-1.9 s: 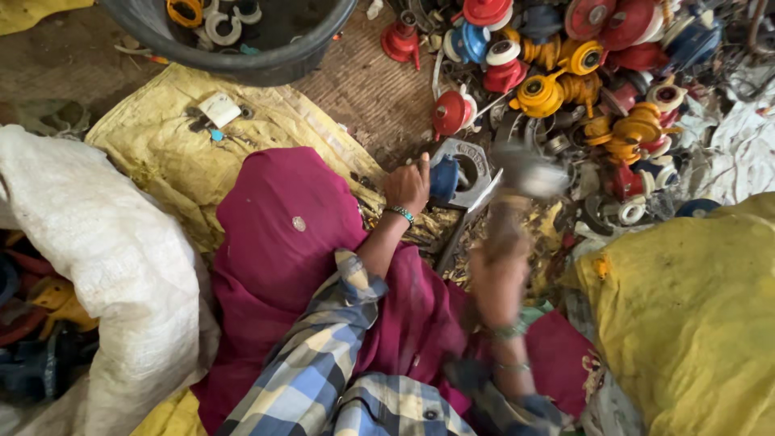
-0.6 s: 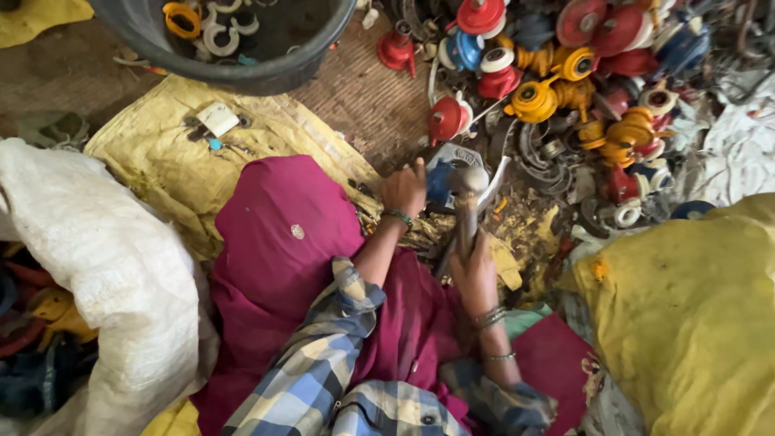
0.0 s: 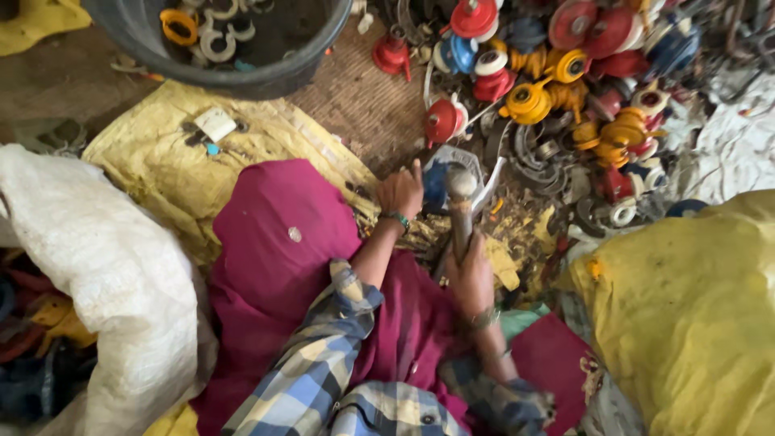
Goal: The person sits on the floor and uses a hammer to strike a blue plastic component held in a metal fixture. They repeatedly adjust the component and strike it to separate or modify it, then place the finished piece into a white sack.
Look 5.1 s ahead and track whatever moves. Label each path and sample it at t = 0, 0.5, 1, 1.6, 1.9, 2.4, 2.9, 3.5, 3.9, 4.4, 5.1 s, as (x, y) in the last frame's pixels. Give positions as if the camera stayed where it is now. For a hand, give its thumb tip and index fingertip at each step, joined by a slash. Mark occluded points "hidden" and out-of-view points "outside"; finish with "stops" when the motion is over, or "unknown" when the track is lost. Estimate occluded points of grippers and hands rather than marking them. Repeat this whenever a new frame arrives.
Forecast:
hammer with wooden handle: (461, 223) (500, 218) (515, 226) (510, 229) (491, 249) (482, 250) (487, 254) (489, 247) (462, 238) (481, 235) (462, 229)
left hand: (420, 155)/(413, 184) (420, 157)/(412, 186) (420, 159)/(412, 188) (424, 159)/(412, 180) (437, 161)/(423, 160) (419, 172)/(419, 170) (440, 177)/(433, 166) (439, 190)/(432, 172) (429, 204)/(427, 178) (418, 185)/(424, 182) (422, 187)/(425, 185)
right hand: (450, 252)/(473, 230) (471, 243)/(512, 224) (477, 250)/(515, 231) (483, 252)/(518, 235) (478, 263)/(490, 252) (470, 260)/(476, 251) (477, 256)/(479, 248) (473, 259)/(484, 249) (449, 255)/(469, 236) (459, 259)/(488, 236) (452, 255)/(475, 230)

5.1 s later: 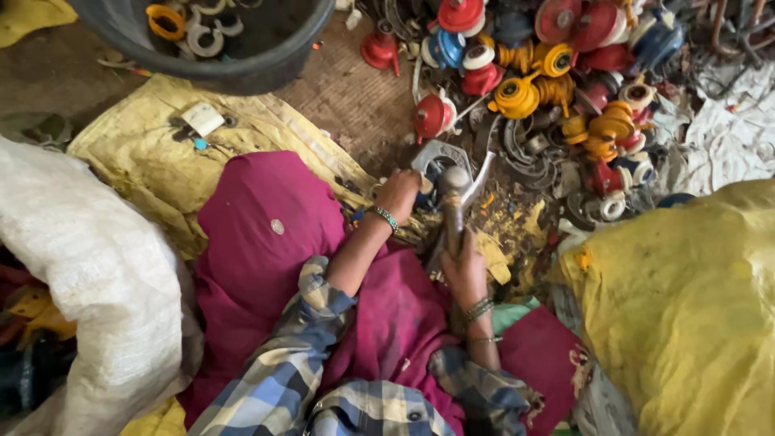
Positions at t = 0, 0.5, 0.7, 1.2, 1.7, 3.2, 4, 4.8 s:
hammer with wooden handle: (453, 223) (456, 225) (474, 232) (512, 242) stops
blue gas regulator body: (425, 190) (422, 190) (415, 186) (443, 188) (453, 208) (443, 222) (468, 227) (472, 240)
round diaphragm with cream disc: hidden hidden hidden (454, 190) (457, 211) (441, 225) (473, 231) hidden
left hand: (412, 181)/(416, 180) (410, 182)/(416, 180) (405, 188)/(411, 178) (435, 199)/(437, 170) (455, 220)/(458, 188) (445, 238)/(451, 212) (479, 229)/(482, 207) (474, 247)/(487, 224)
right hand: (443, 249)/(466, 224) (444, 249)/(463, 227) (458, 250)/(471, 233) (470, 233)/(500, 213) (459, 223)/(468, 202) (454, 222)/(465, 215) (507, 217)/(492, 213) (507, 214)/(487, 218)

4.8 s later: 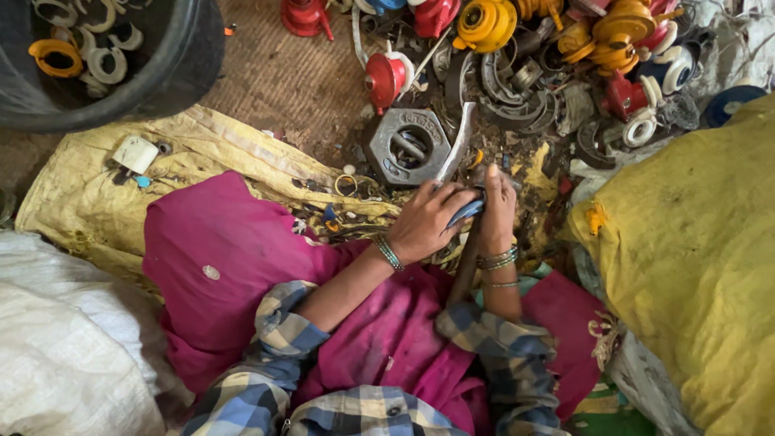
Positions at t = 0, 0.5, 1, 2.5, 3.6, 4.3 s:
blue gas regulator body: (463, 210) (457, 213) (474, 220) (397, 191) hidden (433, 154)
round blue regulator cover: hidden hidden (500, 195) (502, 178) outside outside
round diaphragm with cream disc: hidden hidden (482, 224) (410, 188) hidden (436, 153)
left hand: (464, 219)/(473, 191) (467, 226)/(468, 192) (484, 232)/(484, 197) (413, 195)/(410, 176) (194, 137)/(107, 134) (404, 126)/(433, 136)
right hand: (499, 169)/(478, 177) (486, 172)/(475, 184) (524, 162)/(507, 173) (525, 164)/(503, 161) outside (463, 177)/(466, 162)

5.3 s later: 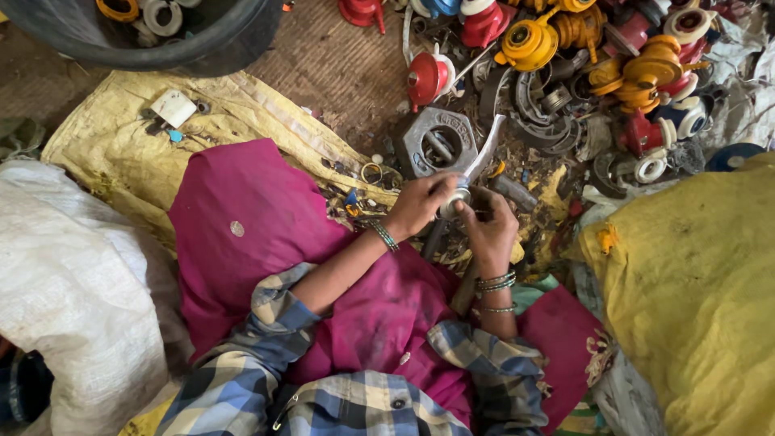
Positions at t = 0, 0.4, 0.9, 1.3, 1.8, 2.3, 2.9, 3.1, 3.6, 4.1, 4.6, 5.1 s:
blue gas regulator body: (452, 200) (454, 204) (451, 207) (449, 212) (443, 215) (444, 216) (436, 219) (435, 221) (439, 192) (442, 191) (434, 212) (441, 234)
left hand: (453, 182)/(461, 176) (458, 189)/(463, 183) (457, 185)/(458, 193) (458, 179)/(462, 183) (443, 174)/(451, 204) (442, 171)/(457, 208) (438, 171)/(433, 216) (444, 175)/(429, 217) (446, 177)/(447, 181) (435, 173)/(447, 168) (428, 170)/(445, 166) (454, 185)/(452, 216)
right hand: (462, 203)/(477, 188) (455, 206)/(470, 204) (462, 203)/(466, 208) (473, 204)/(470, 194) (461, 219)/(466, 204) (467, 213)/(476, 205) (450, 220)/(444, 202) (447, 213)/(453, 203) (455, 208)/(457, 202) (442, 215)/(448, 212) (447, 218)/(453, 216) (486, 215)/(487, 218)

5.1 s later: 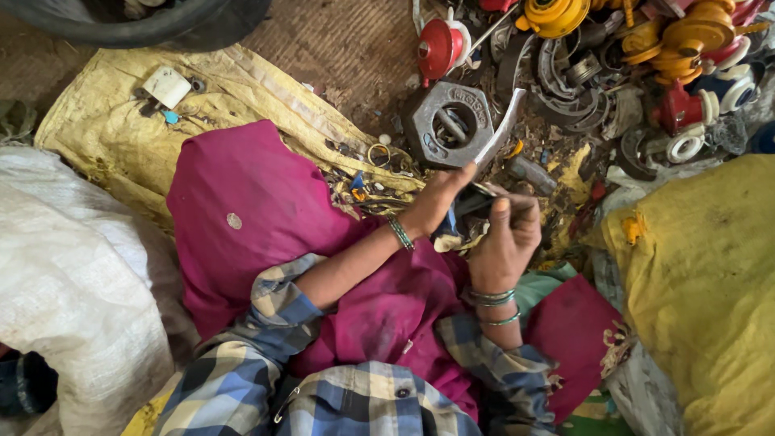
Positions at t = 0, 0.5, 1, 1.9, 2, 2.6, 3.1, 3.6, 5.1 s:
blue gas regulator body: (453, 218) (457, 233) (463, 220) (475, 171) (468, 166) (436, 168) (436, 166) (458, 164) (415, 130)
round diaphragm with cream disc: (481, 193) (496, 201) (553, 177) hidden hidden hidden hidden hidden hidden
long curved metal blade: (488, 148) (488, 148) (488, 148) (488, 148) (488, 148) (488, 148) (488, 148) (488, 148) (514, 134)
left hand: (468, 166)/(465, 198) (483, 195)/(462, 224) (478, 185)/(469, 211) (467, 118)/(485, 126) (458, 113)/(478, 116) (407, 114)/(464, 100) (401, 124)/(447, 134) (432, 137)/(455, 146) (418, 120)/(410, 106)
right hand: (502, 200)/(503, 203) (523, 187)/(513, 185) (566, 179)/(553, 178) outside outside (487, 200)/(488, 180) (442, 201)/(461, 178) (460, 196)/(475, 183) (475, 197)/(495, 185)

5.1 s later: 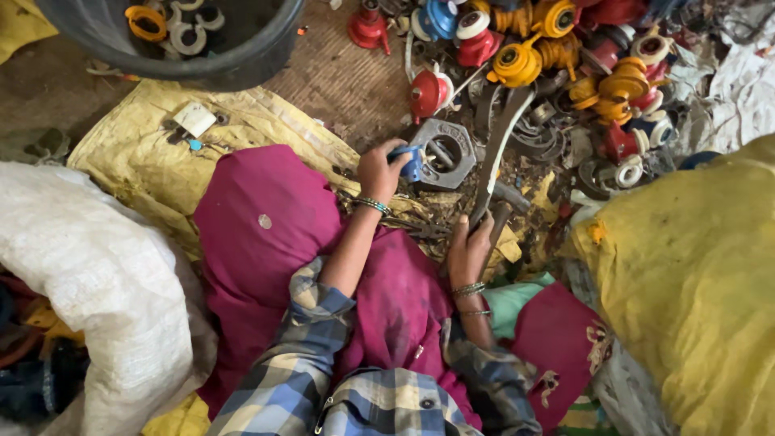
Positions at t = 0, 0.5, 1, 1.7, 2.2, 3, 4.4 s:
blue gas regulator body: (408, 161) (410, 163) (412, 164) (412, 164) (401, 152) outside outside
long curved metal blade: (492, 163) (439, 147) (539, 91) (510, 114) (493, 128) (478, 162) (464, 183)
small blue regulator fragment: hidden hidden hidden hidden (408, 252) hidden (373, 131)
left hand: (411, 153)/(403, 142) (411, 153)/(403, 145) (411, 153)/(402, 145) (410, 154)/(402, 149) (409, 146)/(400, 141) (129, 82)/(124, 30) (381, 131)/(380, 131)
right hand: (463, 217)/(478, 207) (430, 210)/(445, 197) (464, 215)/(488, 198) (443, 215)/(458, 197) (471, 201)/(489, 191) (473, 188)/(486, 182) (413, 250)/(407, 235)

